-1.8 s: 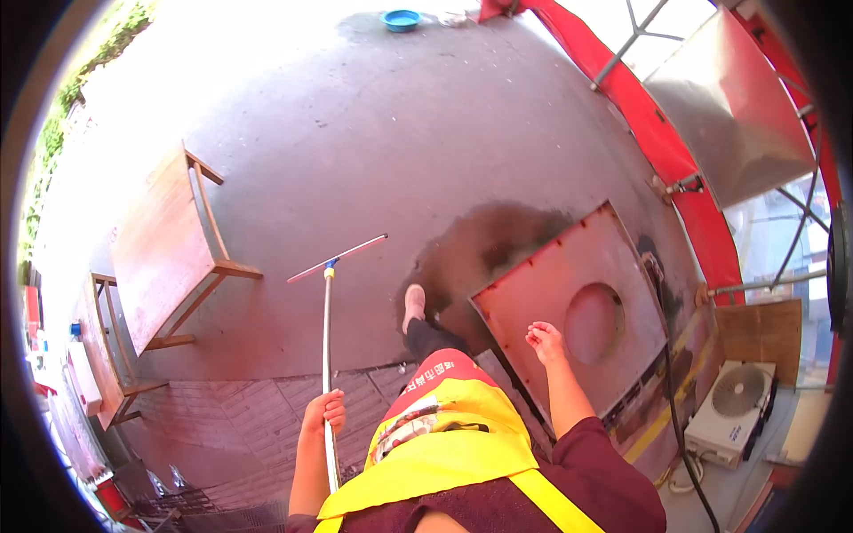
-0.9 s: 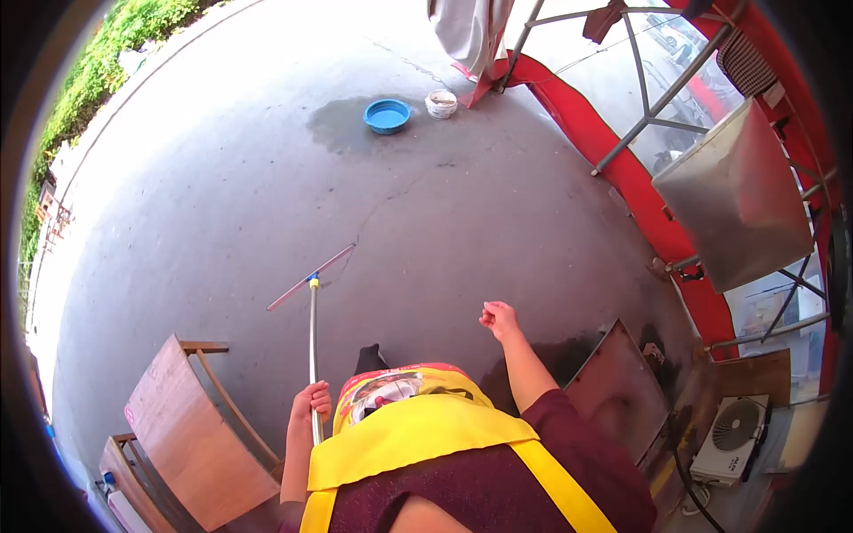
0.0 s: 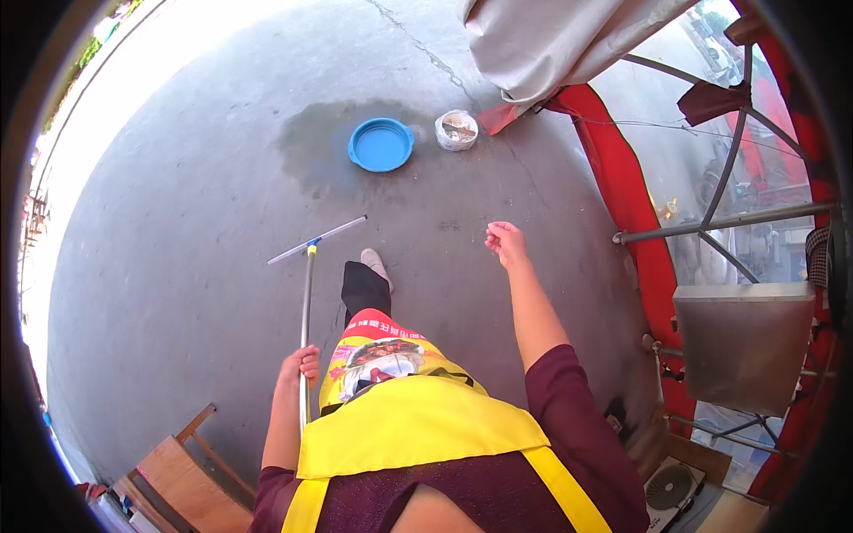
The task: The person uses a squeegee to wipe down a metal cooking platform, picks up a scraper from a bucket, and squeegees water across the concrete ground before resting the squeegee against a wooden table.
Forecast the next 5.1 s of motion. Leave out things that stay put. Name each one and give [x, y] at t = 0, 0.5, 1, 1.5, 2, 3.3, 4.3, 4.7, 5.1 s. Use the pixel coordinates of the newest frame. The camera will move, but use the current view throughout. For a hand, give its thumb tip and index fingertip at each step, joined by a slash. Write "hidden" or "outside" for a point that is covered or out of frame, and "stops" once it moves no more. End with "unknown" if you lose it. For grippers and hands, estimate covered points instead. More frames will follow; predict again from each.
long-handled floor squeegee: [307, 309] [323, 207] [344, 192] [348, 197] [350, 196] [318, 230] [385, 430] [356, 495] outside
wooden-handled scraper: [457, 129] [457, 129] [457, 129] [451, 135] [456, 139] [479, 200] [293, 249] [277, 440] outside
left hand: [311, 346]/[312, 353] [329, 240]/[334, 242] [356, 207]/[361, 203] [362, 201]/[369, 197] [367, 195]/[373, 197] [336, 257]/[342, 255] [395, 412]/[397, 408] [357, 481]/[356, 478] outside
right hand: [491, 226]/[492, 226] [480, 111]/[479, 113] [454, 124]/[459, 119] [449, 139]/[447, 128] [457, 140]/[457, 132] [473, 196]/[481, 197] [288, 243]/[289, 240] [235, 348]/[234, 343] outside

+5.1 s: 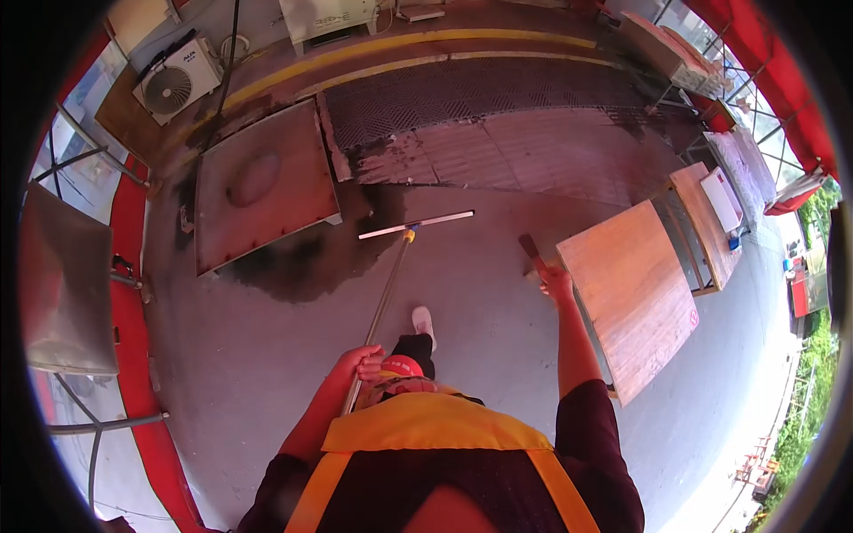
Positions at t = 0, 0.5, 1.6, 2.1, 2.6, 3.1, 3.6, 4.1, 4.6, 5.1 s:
long-handled floor squeegee: [385, 296] [409, 128] [377, 17] [351, 3] outside outside outside outside [408, 10] [415, 53]
wooden-handled scraper: [534, 256] hidden [508, 60] outside outside outside hidden hidden hidden hidden
left hand: [376, 345]/[379, 354] [405, 150]/[408, 155] [383, 24]/[383, 25] [363, 7]/[363, 6] outside outside outside outside [413, 2]/[412, 4] [437, 21]/[436, 32]
right hand: [542, 272]/[541, 272] [563, 294]/[565, 301] [505, 58]/[505, 59] outside outside outside outside [365, 3]/[368, 5] [409, 11]/[412, 14] [430, 62]/[433, 60]

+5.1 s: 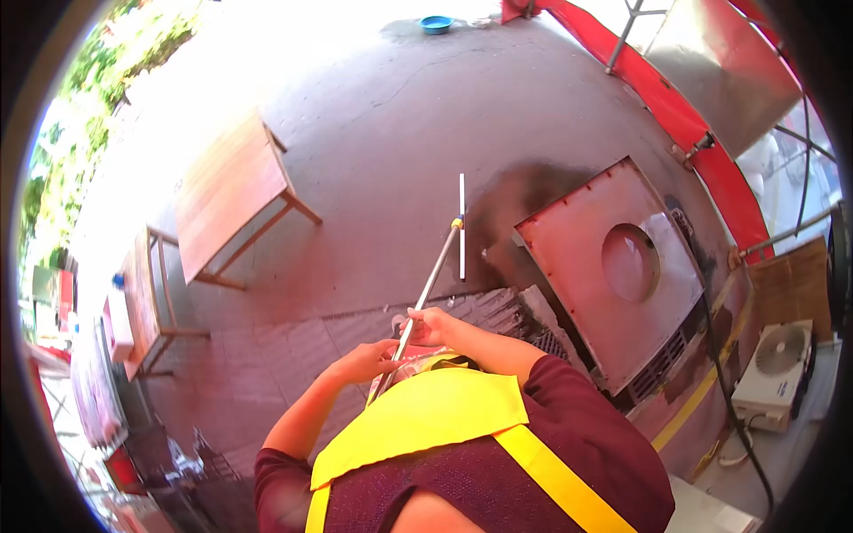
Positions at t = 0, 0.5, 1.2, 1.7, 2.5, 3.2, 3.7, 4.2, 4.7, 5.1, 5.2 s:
long-handled floor squeegee: [426, 290] [409, 162] [436, 42] [439, 108] [465, 34] [463, 107] [464, 122] [466, 85] [472, 25] [481, 65] [481, 49]
left hand: [399, 365]/[400, 346] [305, 88]/[327, 98] outside [426, 57]/[428, 55] outside [437, 44]/[437, 40] [445, 58]/[443, 55] [463, 27]/[461, 24] outside [461, 19]/[462, 14] [458, 11]/[459, 6]
right hand: [408, 309]/[405, 319] [394, 157]/[393, 159] [437, 64]/[436, 64] [447, 151]/[442, 151] [463, 49]/[460, 49] [465, 138]/[461, 139] [467, 156]/[462, 156] [468, 128]/[463, 128] [468, 39]/[463, 39] [488, 103]/[486, 104] [488, 81]/[487, 83]

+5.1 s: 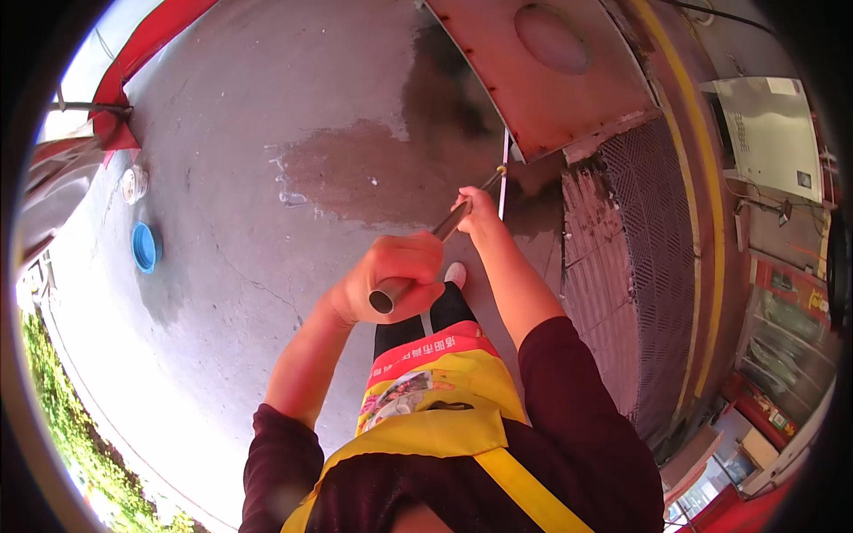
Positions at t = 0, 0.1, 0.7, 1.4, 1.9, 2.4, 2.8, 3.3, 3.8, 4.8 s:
long-handled floor squeegee: [461, 212] [419, 207] [365, 163] [179, 227] [273, 280] [171, 304] [373, 304] [545, 267] [560, 219] [321, 147]
left hand: [427, 292]/[408, 292] [372, 302]/[352, 303] [271, 224]/[261, 228] [151, 343]/[142, 354] [200, 360]/[194, 362] [113, 440]/[112, 439] [251, 380]/[238, 374] [536, 335]/[539, 334] [557, 270]/[554, 270] [167, 216]/[155, 217]
right hand: [458, 188]/[462, 193] [422, 183]/[428, 187] [397, 141]/[400, 147] [199, 244]/[203, 248] [320, 249]/[323, 251] [171, 305]/[175, 317] [406, 264]/[400, 276] [529, 240]/[527, 248] [534, 191]/[533, 199] [311, 158]/[314, 167]

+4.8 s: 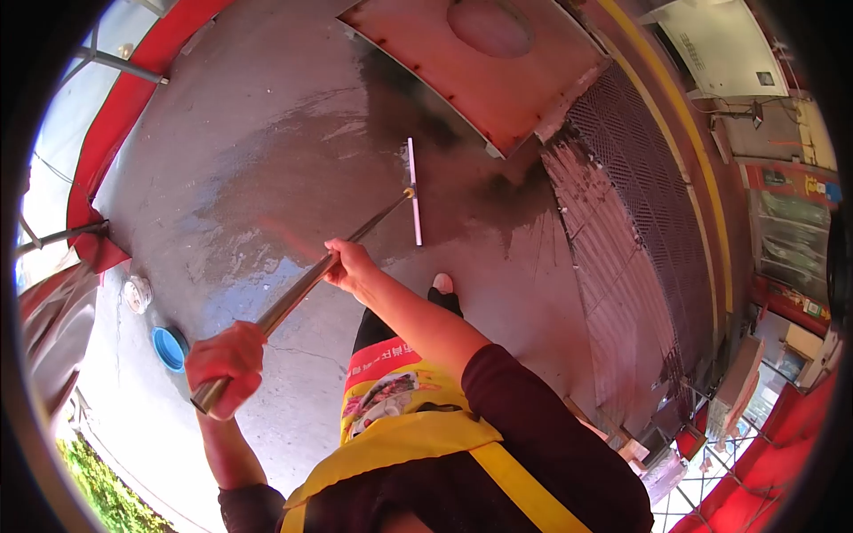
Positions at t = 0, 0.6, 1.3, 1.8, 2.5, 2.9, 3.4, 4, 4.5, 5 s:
long-handled floor squeegee: [346, 244] [349, 152] [241, 151] [315, 207] [198, 302] [339, 151] [217, 158] [161, 374] [184, 423] [189, 447]
left hand: [261, 379]/[247, 383] [284, 202]/[269, 207] [181, 245]/[174, 265] [251, 282]/[244, 287] [156, 452]/[160, 452] [265, 178]/[260, 183] [175, 214]/[170, 227] [170, 451]/[174, 460] [191, 504]/[198, 507] [199, 521]/[202, 525]
right hand: [327, 242]/[332, 249] [366, 149]/[372, 153] [247, 187]/[252, 188] [345, 195]/[351, 196] [214, 309]/[220, 316] [369, 143]/[374, 147] [245, 151]/[249, 149] [187, 370]/[189, 369] [210, 402]/[214, 402] [214, 445]/[217, 445]

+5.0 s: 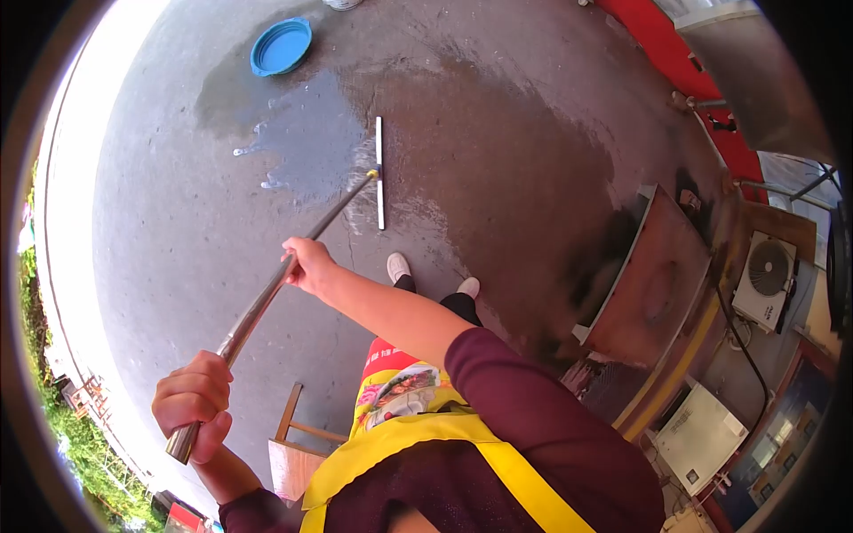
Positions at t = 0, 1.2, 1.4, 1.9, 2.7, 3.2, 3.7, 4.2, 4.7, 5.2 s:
long-handled floor squeegee: [311, 236] [624, 375] [618, 381] [652, 355] [658, 335] [677, 271] [664, 298] [604, 292] [598, 379] [576, 456]
left hand: [230, 421]/[213, 422] [656, 426]/[649, 418] [648, 407]/[647, 402] [667, 430]/[665, 425] [685, 357]/[686, 354] [697, 328]/[698, 329] [702, 360]/[694, 360] [619, 386]/[612, 389] [618, 484]/[598, 484] [590, 491]/[589, 492]
right hand: [285, 243]/[286, 249] [588, 333]/[582, 336] [596, 356]/[594, 358] [620, 310]/[615, 313] [634, 312]/[633, 315] [642, 240]/[640, 241] [621, 267]/[618, 274] [547, 261]/[543, 263] [548, 330]/[543, 351] [563, 422]/[558, 424]

